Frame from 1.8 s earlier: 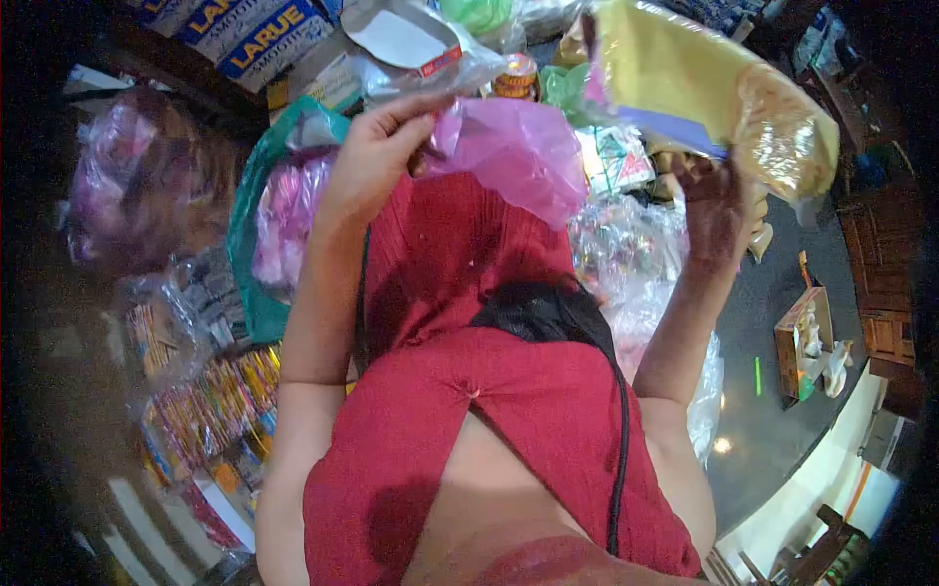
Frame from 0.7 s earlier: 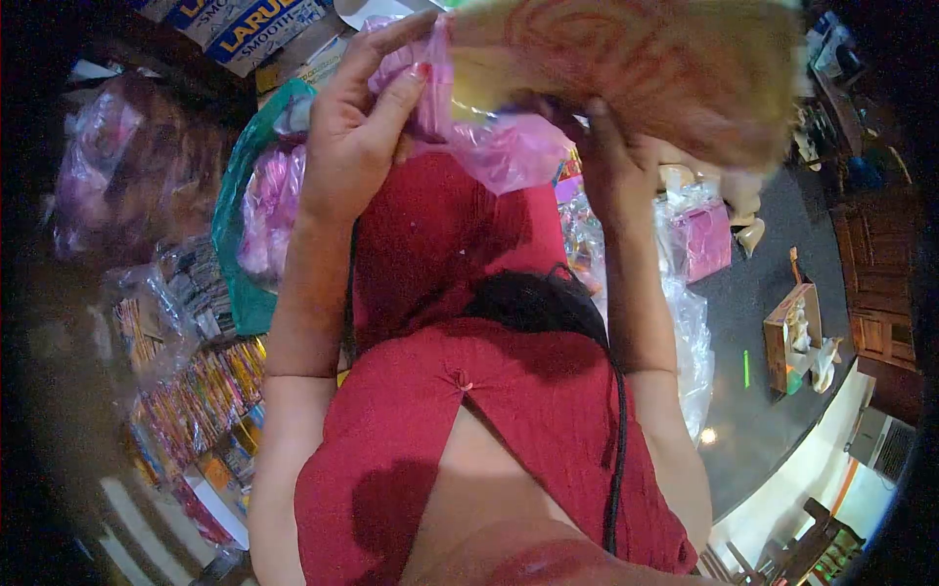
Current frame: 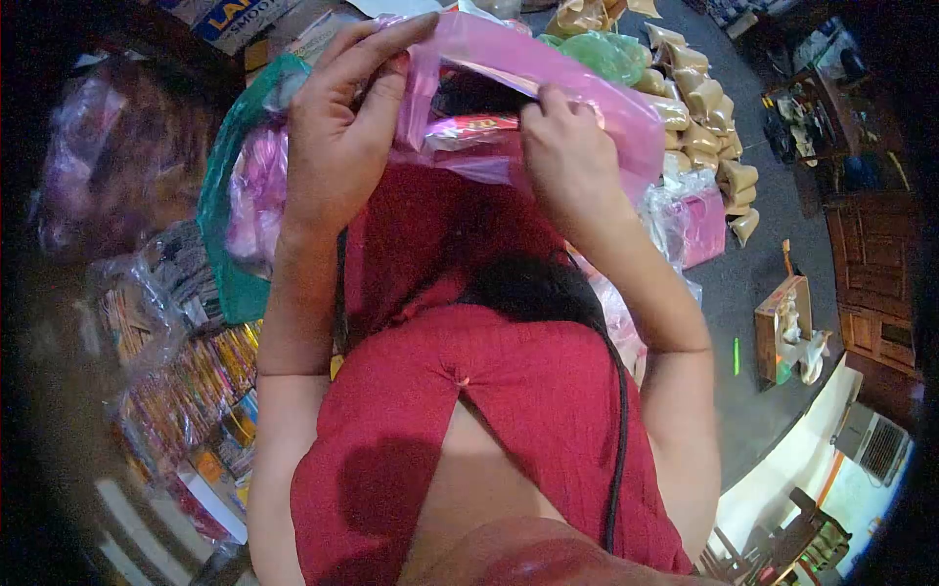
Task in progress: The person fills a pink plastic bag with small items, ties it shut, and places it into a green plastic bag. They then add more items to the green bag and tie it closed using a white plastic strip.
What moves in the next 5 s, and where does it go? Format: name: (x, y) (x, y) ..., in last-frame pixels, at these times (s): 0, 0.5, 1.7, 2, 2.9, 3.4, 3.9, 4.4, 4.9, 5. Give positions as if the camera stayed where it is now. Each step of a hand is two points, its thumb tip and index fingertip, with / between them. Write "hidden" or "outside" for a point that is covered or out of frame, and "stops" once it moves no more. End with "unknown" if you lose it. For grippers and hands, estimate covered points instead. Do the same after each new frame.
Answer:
pink plastic bag: (506, 103) (464, 147) (455, 140) (479, 136) (462, 135) (478, 163) (389, 175) (427, 170) (461, 162) (464, 167)
gold joss paper packet: (477, 117) (451, 144) (467, 117) (476, 119) (474, 103) (478, 145) (410, 158) (403, 183) (459, 121) (457, 130)
packet of pink and yellow candies: hidden hidden (652, 339) (652, 339) (644, 356) (645, 350) (654, 172) (411, 135) (416, 160) (407, 163)
packet of white candies: hidden hidden hidden hidden hidden hidden (514, 125) (526, 121) (509, 155) (495, 161)
left hand: (406, 62)/(429, 21) (341, 80)/(353, 47) (327, 116)/(328, 78) (352, 102)/(355, 60) (315, 113)/(320, 61) (315, 122)/(324, 78) (297, 130)/(320, 94) (302, 124)/(333, 92) (288, 105)/(323, 78) (289, 99)/(318, 73)
right hand: (533, 135)/(536, 126) (487, 166)/(487, 146) (723, 235)/(724, 229) (646, 344)/(648, 348) (632, 352)/(639, 358) (650, 344)/(657, 354) (682, 159)/(629, 127) (429, 159)/(453, 106) (664, 152)/(655, 131) (685, 170)/(680, 160)

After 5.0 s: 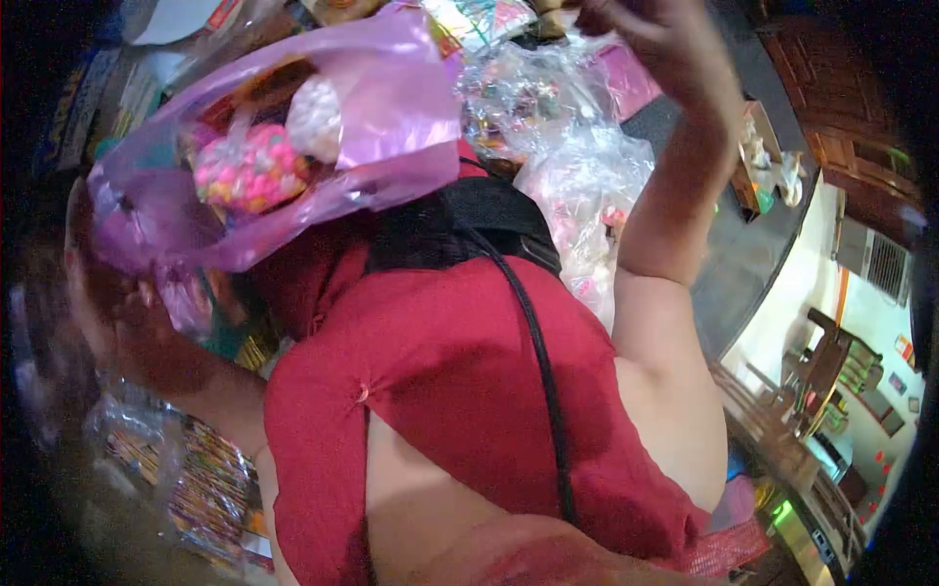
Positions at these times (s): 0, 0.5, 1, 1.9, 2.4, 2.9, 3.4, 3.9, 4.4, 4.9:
pink plastic bag: (286, 146) hidden hidden (234, 189) (204, 216) (212, 200) (227, 216) (227, 245) (254, 234) (256, 241)
gold joss paper packet: (257, 114) hidden hidden (266, 201) hidden hidden hidden hidden hidden hidden
packet of pink and yellow candies: (249, 166) hidden hidden (240, 177) (236, 199) (226, 202) (166, 263) (211, 291) (212, 307) hidden
packet of white candies: (318, 117) hidden hidden (274, 156) (219, 193) (240, 189) (261, 185) (257, 224) (281, 218) (286, 241)
small clear packet of shiny trinkets: hidden (529, 111) (534, 102) (188, 140) (219, 139) (237, 123) (204, 184) hidden hidden hidden
right hand: (570, 16)/(560, 7) (527, 95)/(532, 91) (541, 95)/(545, 97) (304, 101)/(250, 102) (275, 147)/(253, 107) (296, 97)/(280, 86) (453, 78)/(419, 44) (423, 46)/(372, 13) (399, 28)/(381, 13) (352, 185)/(291, 1)

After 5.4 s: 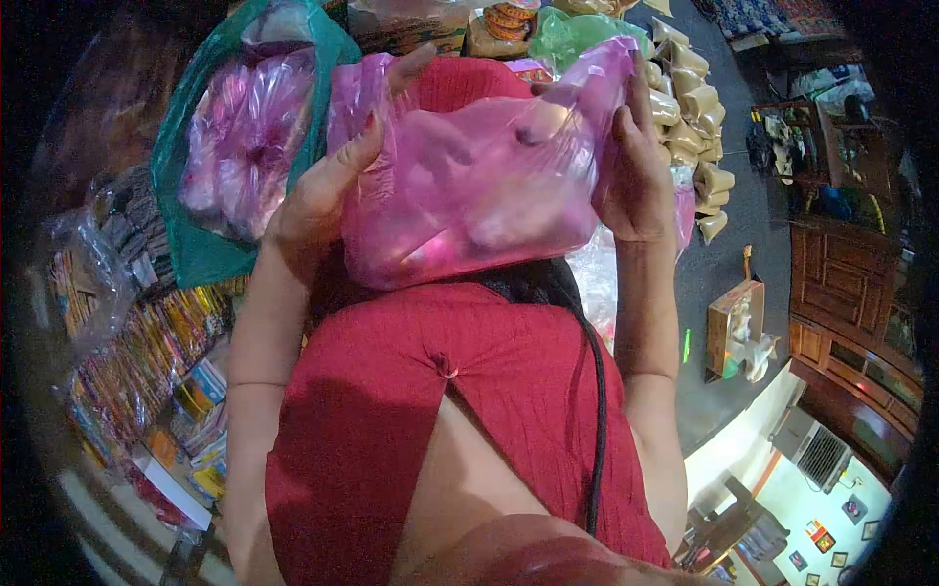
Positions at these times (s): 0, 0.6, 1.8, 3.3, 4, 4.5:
pink plastic bag: (472, 193) (457, 212) (460, 212) (440, 223) (461, 221) (464, 219)
left hand: (379, 122)/(424, 66) (348, 101)/(401, 57) (428, 147)/(447, 122) (432, 127)/(432, 116) (459, 179)/(457, 138) (410, 221)/(410, 212)
right hand: (616, 110)/(621, 56) (585, 96)/(554, 62) (506, 131)/(490, 104) (481, 176)/(455, 142) (471, 130)/(456, 147) (511, 135)/(528, 146)

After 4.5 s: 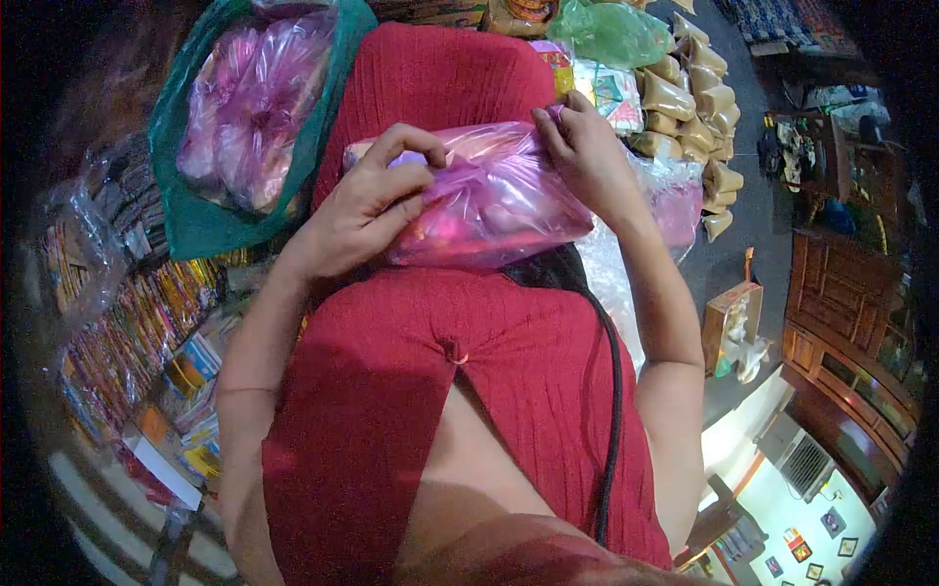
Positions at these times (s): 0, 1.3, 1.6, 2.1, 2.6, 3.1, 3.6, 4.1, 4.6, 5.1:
pink plastic bag: (481, 198) (479, 211) (468, 201) (488, 205) (483, 206) (489, 206) (491, 206) (492, 202) (447, 196) (496, 133)
left hand: (426, 197)/(426, 188) (494, 173)/(492, 149) (484, 149)/(484, 130) (485, 168)/(476, 148) (479, 165)/(482, 143) (480, 176)/(479, 145) (482, 178)/(480, 151) (484, 183)/(476, 169) (470, 186)/(460, 156) (172, 89)/(146, 89)
right hand: (534, 115)/(550, 128) (512, 143)/(496, 118) (523, 164)/(509, 134) (507, 148)/(516, 141) (504, 165)/(505, 142) (509, 172)/(499, 161) (508, 169)/(503, 161) (524, 169)/(514, 153) (494, 200)/(481, 140) (583, 94)/(561, 54)

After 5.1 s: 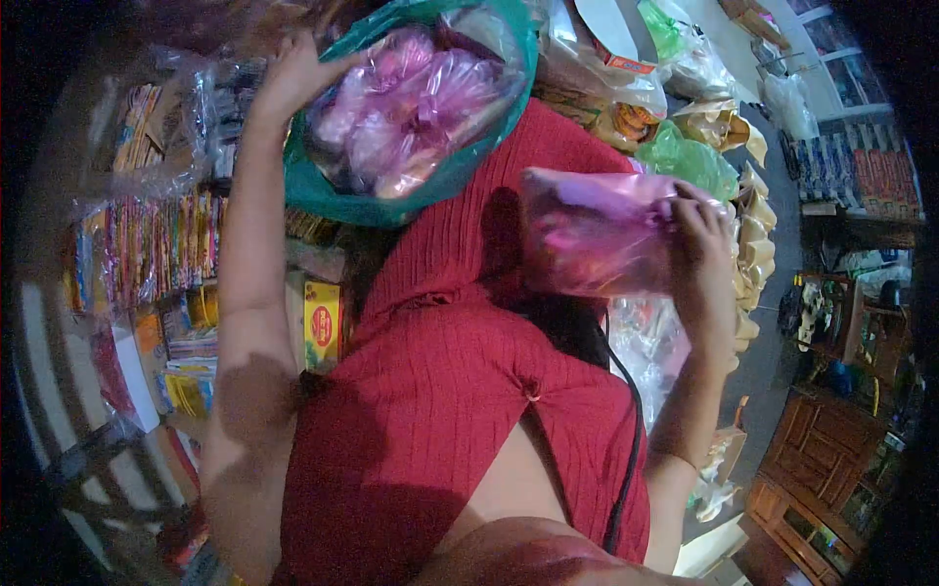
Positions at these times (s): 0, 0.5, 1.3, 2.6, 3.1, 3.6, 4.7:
pink plastic bag: (605, 234) (376, 44) (392, 82) (387, 99) (369, 109) (385, 88) (388, 81)
large green plastic bag: (411, 114) (435, 156) (458, 140) (450, 115) (432, 118) (435, 105) (405, 141)
left hand: (349, 48)/(322, 29) (311, 46)/(316, 40) (370, 30)/(376, 25) (353, 66)/(331, 28) (343, 169)/(351, 192) (325, 130)/(316, 177) (302, 90)/(302, 92)
right hand: (676, 228)/(672, 193) (514, 1)/outside (415, 107)/(360, 65) (400, 136)/(371, 67) (429, 150)/(368, 96) (436, 144)/(387, 84) (509, 205)/(488, 193)

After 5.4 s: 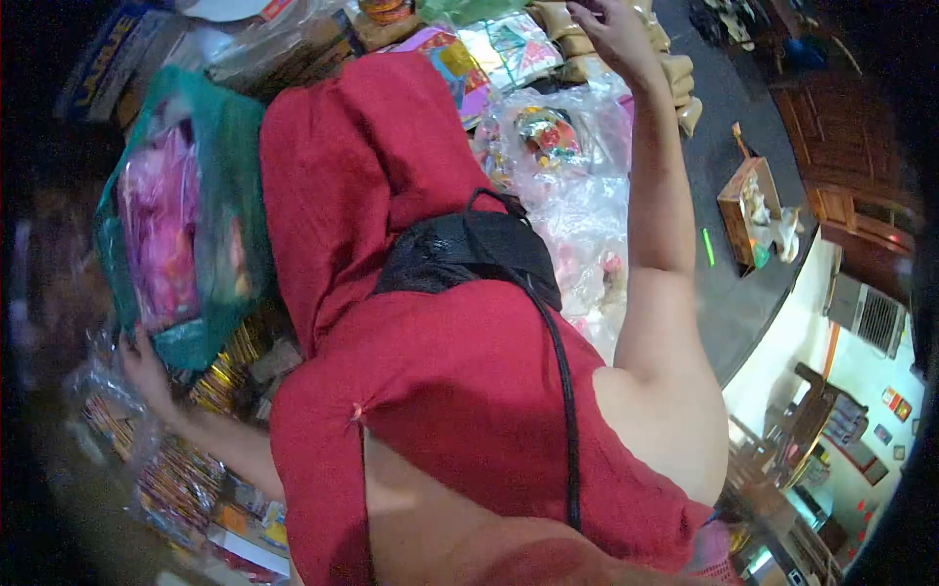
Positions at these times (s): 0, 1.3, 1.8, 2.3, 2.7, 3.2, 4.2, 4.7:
large green plastic bag: (183, 220) (194, 237) (193, 223) (187, 205) (175, 227) stops
pink plastic bag: hidden (643, 115) (639, 113) (638, 115) (596, 11) (489, 32) (357, 71) (360, 70)
left hand: (135, 326)/(131, 323) (122, 316)/(119, 336) (129, 303)/(109, 330) (110, 180)/(100, 179) (428, 64)/(422, 61) (472, 92)/(448, 52) (392, 60)/(403, 61) (383, 69)/(381, 73)
right hand: (575, 3)/outside (609, 119)/(614, 124) (627, 115)/(631, 115) (661, 75)/(670, 72) (705, 29)/(700, 35) outside/(561, 7) (406, 100)/(405, 62) (411, 106)/(428, 96)

